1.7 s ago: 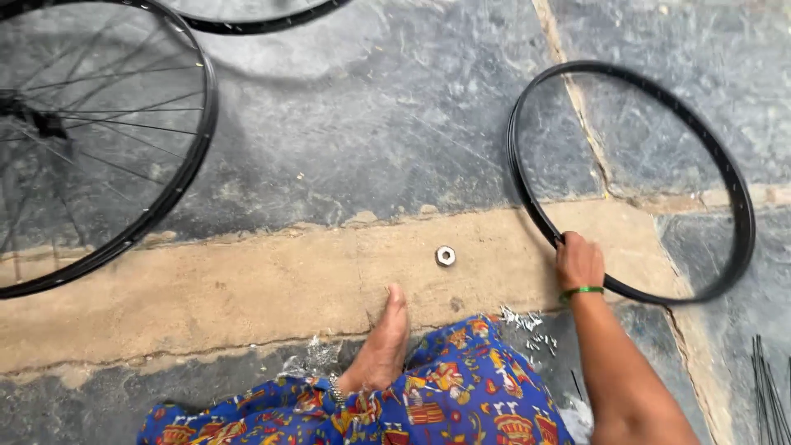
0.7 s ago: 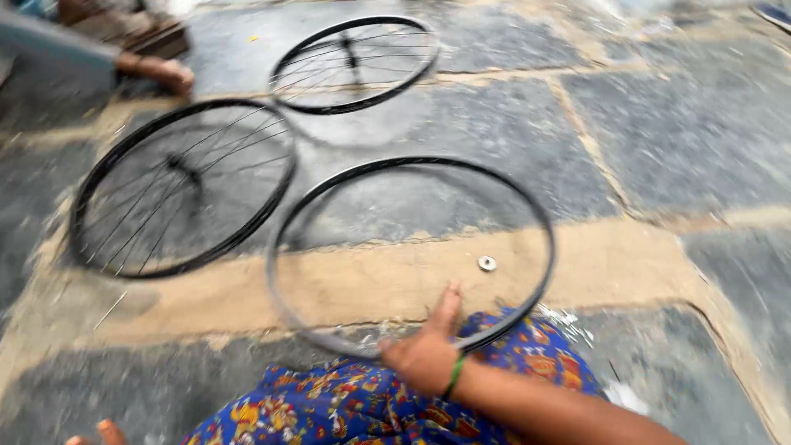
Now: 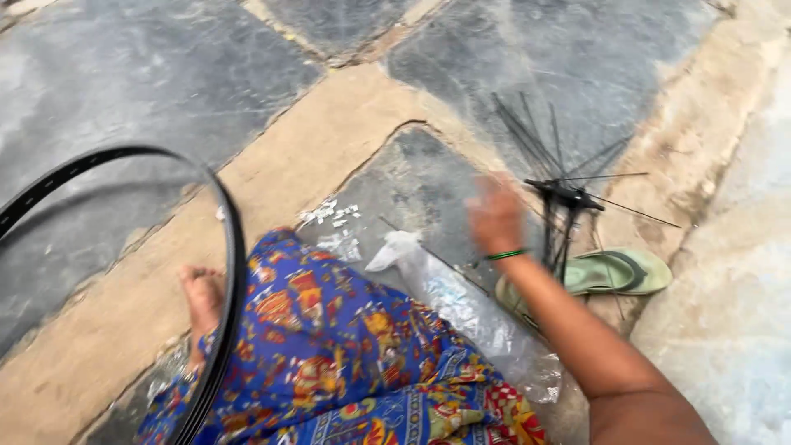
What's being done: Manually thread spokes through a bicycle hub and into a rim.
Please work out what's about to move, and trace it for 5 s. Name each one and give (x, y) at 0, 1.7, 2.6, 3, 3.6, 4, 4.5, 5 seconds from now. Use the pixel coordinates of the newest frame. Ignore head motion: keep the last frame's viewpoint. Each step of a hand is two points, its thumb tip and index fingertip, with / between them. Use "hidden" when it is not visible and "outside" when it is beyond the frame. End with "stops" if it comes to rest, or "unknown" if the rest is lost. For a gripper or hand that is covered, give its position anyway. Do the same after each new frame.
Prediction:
black bicycle rim without spokes: (87, 315) outside (25, 444) stops
black bicycle hub with loose spokes: (565, 195) (207, 62) hidden hidden hidden hidden hidden hidden
left hand: (196, 264)/(213, 266) outside outside unknown
right hand: (472, 203)/(477, 179) (316, 77)/(300, 109) unknown

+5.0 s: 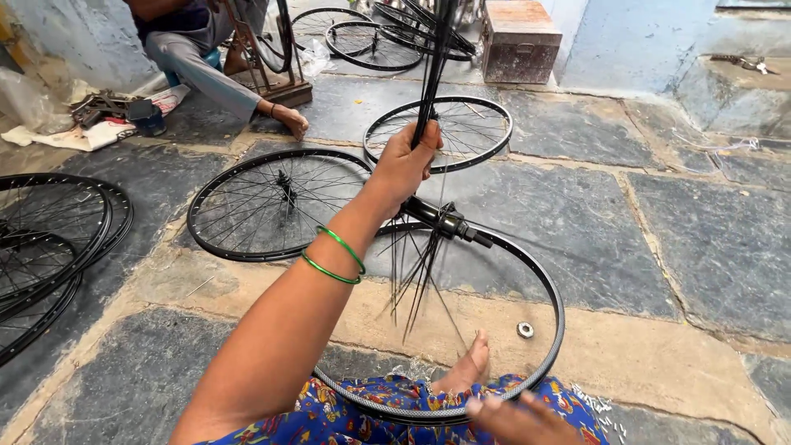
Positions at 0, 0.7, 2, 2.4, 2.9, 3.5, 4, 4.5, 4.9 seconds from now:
black bicycle hub with loose spokes: (435, 219) (438, 220) (439, 240) (447, 259) (433, 255) (425, 242) (429, 242) (421, 248) (437, 246)
left hand: (438, 124)/(440, 149) (466, 131)/(452, 144) (470, 161)/(468, 174) (477, 169)/(473, 193) (474, 168)/(467, 186) (445, 153)/(442, 172) (458, 157)/(454, 168) (433, 167)/(432, 186) (454, 186)/(455, 185)
right hand: outside/(471, 432) (444, 344)/(429, 316) (411, 339)/(411, 316) (440, 309)/(418, 282) (432, 288)/(430, 281) (413, 293)/(419, 271) (416, 340)/(418, 317) (442, 192)/(441, 186) (460, 151)/(458, 150)

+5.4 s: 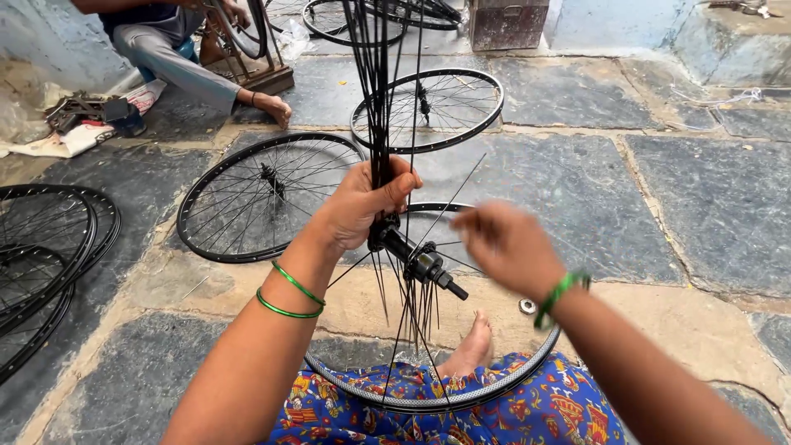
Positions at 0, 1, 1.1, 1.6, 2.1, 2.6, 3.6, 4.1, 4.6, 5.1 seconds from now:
black bicycle rim without spokes: (426, 307) (426, 307) (426, 307) (426, 307) (426, 307) (426, 307) (426, 307) (426, 307) (426, 307) (442, 325)
black bicycle hub with loose spokes: (408, 253) (411, 255) (416, 252) (402, 255) (390, 259) (412, 250) (435, 222) (433, 223) (437, 217) (434, 224)
left hand: (410, 179)/(413, 182) (430, 182)/(432, 189) (437, 180)/(445, 183) (418, 154)/(421, 181) (414, 151)/(409, 201) (448, 172)/(436, 160) (299, 248)/(282, 224) (330, 348)/(364, 322) (396, 391)/(399, 375) (313, 317)/(321, 328)
right hand: (461, 228)/(454, 222) (453, 180)/(447, 169) (429, 166)/(430, 161) (439, 152)/(422, 159) (402, 191)/(386, 218) (448, 154)/(434, 177) (509, 115)/(493, 137) (493, 125)/(480, 145) (502, 126)/(490, 142) (509, 131)/(493, 148)

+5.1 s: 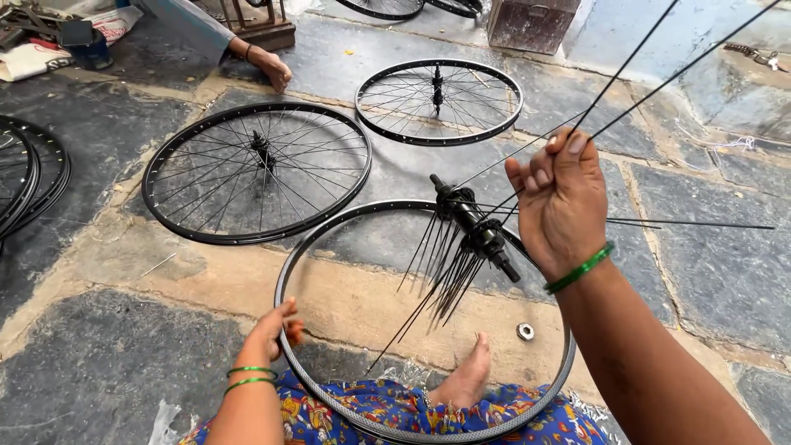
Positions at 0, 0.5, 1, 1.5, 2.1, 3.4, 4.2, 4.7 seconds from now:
black bicycle rim without spokes: (425, 321) (454, 291) (388, 194) (393, 179) (384, 195) (364, 198) (393, 207) (392, 205)
black bicycle hub with loose spokes: (472, 222) (528, 220) (614, 241) (460, 235) (457, 222) (447, 221) (413, 273) (400, 269)
left hand: (289, 296)/(295, 309) (309, 238)/(328, 238) (338, 128)/(359, 128) (402, 233)/(408, 222) (376, 276)/(381, 245) (340, 284)/(352, 251) (346, 323)/(355, 288) (348, 326)/(358, 289)
right hand: (579, 136)/(555, 151) (663, 126)/(634, 145) (755, 183)/(732, 212) (501, 169)/(488, 178) (463, 178)/(456, 187) (456, 188)/(448, 196) (423, 196)/(417, 210) (433, 198)/(418, 206)

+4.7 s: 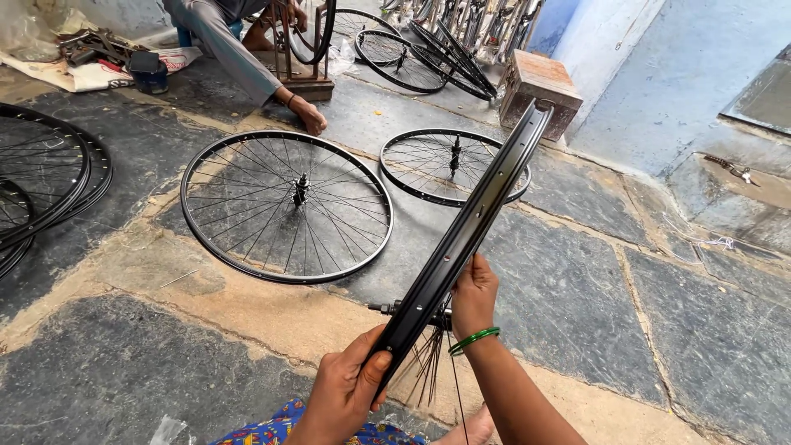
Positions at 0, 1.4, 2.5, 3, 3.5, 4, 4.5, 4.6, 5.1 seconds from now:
black bicycle rim without spokes: (455, 253) (445, 266) (507, 261) (458, 243) (473, 300) (461, 303) stops
black bicycle hub with loose spokes: (426, 314) (427, 336) (494, 332) (470, 336) (455, 349) stops
left hand: (388, 354)/(396, 324) (427, 321)/(429, 317) (480, 300)/(468, 313) (471, 307)/(474, 310) (482, 327)/(483, 325) stops
right hand: (465, 255)/(450, 260) (463, 269)/(444, 275) outside outside (652, 179)/(639, 166) (634, 156)/(616, 151) (626, 161)/(613, 154) (624, 158)/(613, 152) (616, 156)/(620, 165)

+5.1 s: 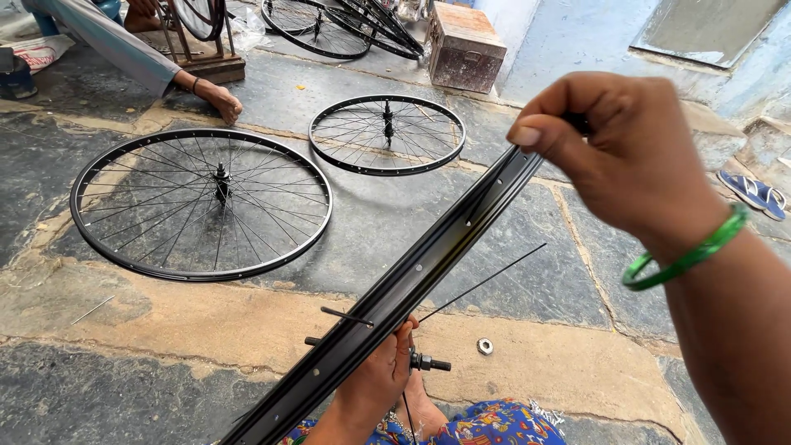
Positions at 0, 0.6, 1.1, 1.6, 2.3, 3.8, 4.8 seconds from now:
black bicycle hub with loose spokes: (381, 354) (379, 353) (379, 354) (378, 353) (378, 353) (366, 361) (366, 361)
small silver spoke nipple: hidden hidden (524, 127) hidden hidden (526, 110) (529, 118)
left hand: (411, 324)/(412, 323) (410, 322)/(412, 319) (411, 322)/(413, 316) (410, 322)/(413, 317) (410, 321)/(413, 316) (405, 321)/(399, 317) (405, 322)/(399, 310)
right hand: (515, 121)/(522, 129) (528, 116)/(511, 129) (551, 102)/(510, 115) (528, 125)/(525, 140) (518, 128)/(516, 140) (362, 267)/(335, 245) (315, 312)/(327, 272)

